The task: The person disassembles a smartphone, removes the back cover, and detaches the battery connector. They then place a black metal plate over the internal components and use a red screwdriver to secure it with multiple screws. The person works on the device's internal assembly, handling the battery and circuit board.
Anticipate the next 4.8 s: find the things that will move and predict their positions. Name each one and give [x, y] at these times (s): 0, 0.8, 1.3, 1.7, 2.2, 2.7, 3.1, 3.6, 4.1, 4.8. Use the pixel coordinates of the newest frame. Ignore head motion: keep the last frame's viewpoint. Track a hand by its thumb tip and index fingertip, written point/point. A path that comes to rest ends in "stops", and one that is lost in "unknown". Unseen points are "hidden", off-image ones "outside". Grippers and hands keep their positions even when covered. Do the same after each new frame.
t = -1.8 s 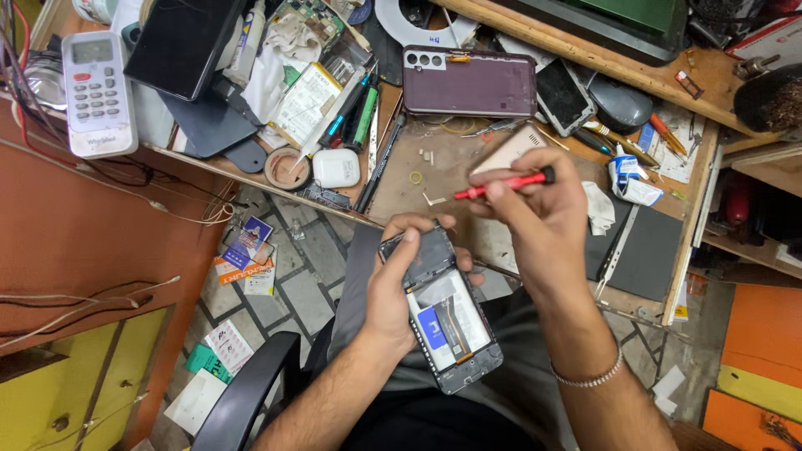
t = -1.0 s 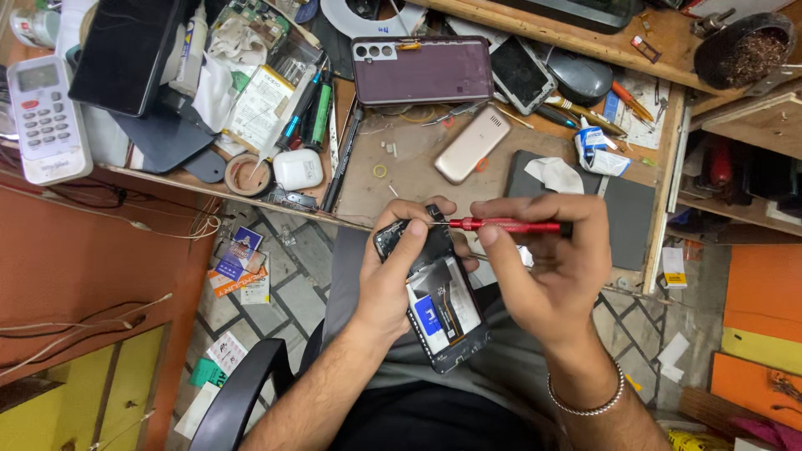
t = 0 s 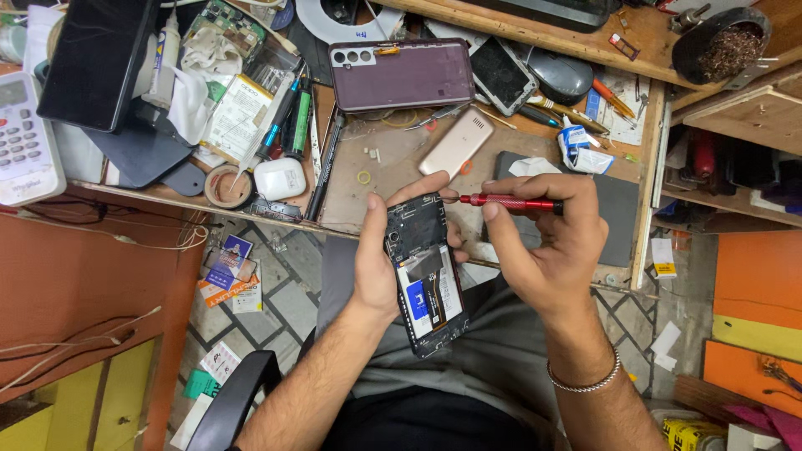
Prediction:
opened smartphone with exposed battery: [426, 273] [439, 254] [443, 237] [440, 237] [440, 238] [435, 252] [284, 282] [362, 290] [438, 274] [443, 261]
red screwdriver: [504, 202] [513, 165] [511, 147] [515, 146] [507, 152] [486, 171] [466, 197] [465, 188] [512, 189] [515, 209]
left hand: [367, 193]/[443, 176] [384, 161]/[456, 157] [398, 142]/[469, 145] [397, 140]/[468, 144] [401, 144]/[470, 145] [402, 165]/[457, 154] [173, 241]/[229, 223] [299, 215]/[334, 214] [426, 187]/[441, 192] [435, 185]/[445, 189]
right hand: [496, 203]/[527, 187] [504, 170]/[512, 161] [501, 156]/[515, 133] [487, 137]/[520, 123] [497, 150]/[509, 134] [490, 163]/[505, 161] [457, 197]/[481, 178] [457, 184]/[483, 161] [511, 185]/[547, 161] [498, 206]/[541, 196]

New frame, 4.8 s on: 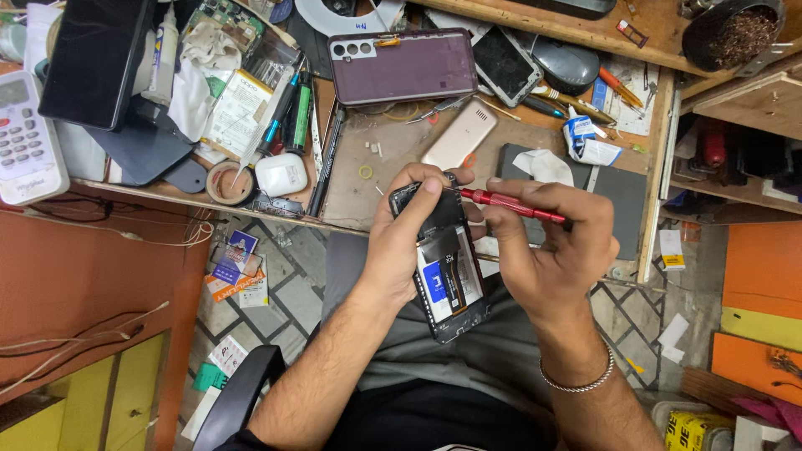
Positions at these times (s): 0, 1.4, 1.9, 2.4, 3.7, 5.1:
opened smartphone with exposed battery: [441, 259] [436, 258] [438, 257] [445, 254] [445, 254] [296, 300]
red screwdriver: [514, 205] [503, 229] [501, 222] [504, 220] [492, 220] [376, 170]
left hand: [432, 181]/[443, 186] [364, 170]/[438, 180] [361, 168]/[443, 169] [375, 166]/[453, 159] [386, 185]/[439, 171] [200, 234]/[279, 197]
right hand: [496, 203]/[540, 192] [474, 227]/[518, 206] [462, 219]/[507, 205] [467, 211]/[502, 197] [494, 214]/[511, 208] [369, 177]/[358, 155]

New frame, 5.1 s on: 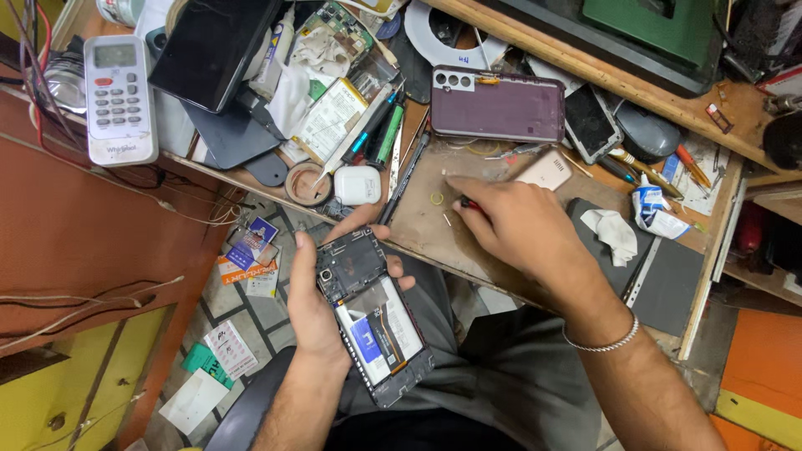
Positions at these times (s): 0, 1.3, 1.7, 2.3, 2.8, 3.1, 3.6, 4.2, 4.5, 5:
opened smartphone with exposed battery: [373, 316] [416, 310] [448, 298] [521, 332] [533, 333] [529, 339] [525, 335] [528, 334] [530, 326] [532, 326]
red screwdriver: [469, 202] [486, 137] [542, 167] [623, 261] [655, 310] [643, 297] [624, 289] [612, 273] [614, 263] [612, 256]
small rose-gold phone: [541, 174] [560, 170] [553, 197] stops
left hand: [299, 232]/[371, 208] [375, 220]/[408, 225] [427, 213]/[441, 212] [518, 241]/[528, 245] [547, 260]/[549, 265] [491, 235]/[555, 257] [477, 227]/[559, 249] [508, 231]/[548, 258] [512, 219]/[558, 247] [514, 216]/[557, 243]
right hand: [462, 208]/[453, 183] [471, 139]/[494, 104] [526, 166]/[573, 137] [611, 260]/[675, 235] [625, 302]/[713, 299] [624, 300]/[693, 282] [605, 290]/[668, 273] [592, 274]/[627, 262] [600, 264]/[622, 249] [604, 258]/[628, 248]

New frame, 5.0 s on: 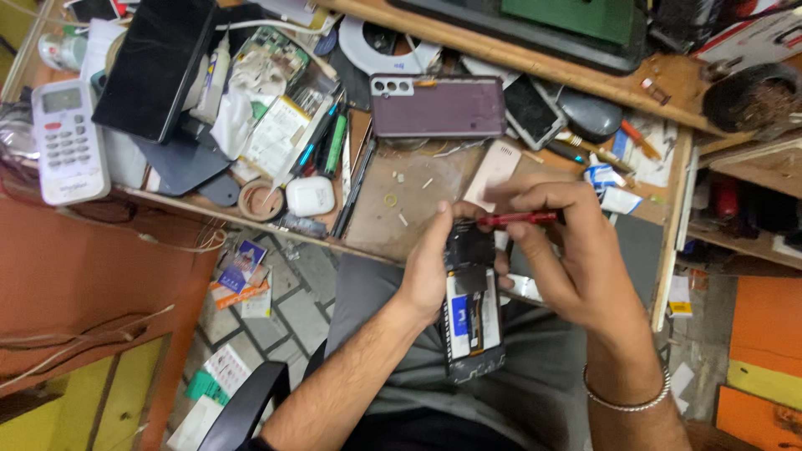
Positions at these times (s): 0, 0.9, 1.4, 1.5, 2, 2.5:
left hand: [441, 197]/[487, 217] [445, 200]/[491, 224] [447, 201]/[492, 223] [444, 202]/[491, 224] [443, 199]/[489, 224] [428, 209]/[480, 225]
right hand: [511, 221]/[527, 208] [513, 207]/[541, 202] [510, 212]/[533, 204] [516, 208]/[546, 198] [512, 207]/[529, 199] [520, 207]/[543, 185]

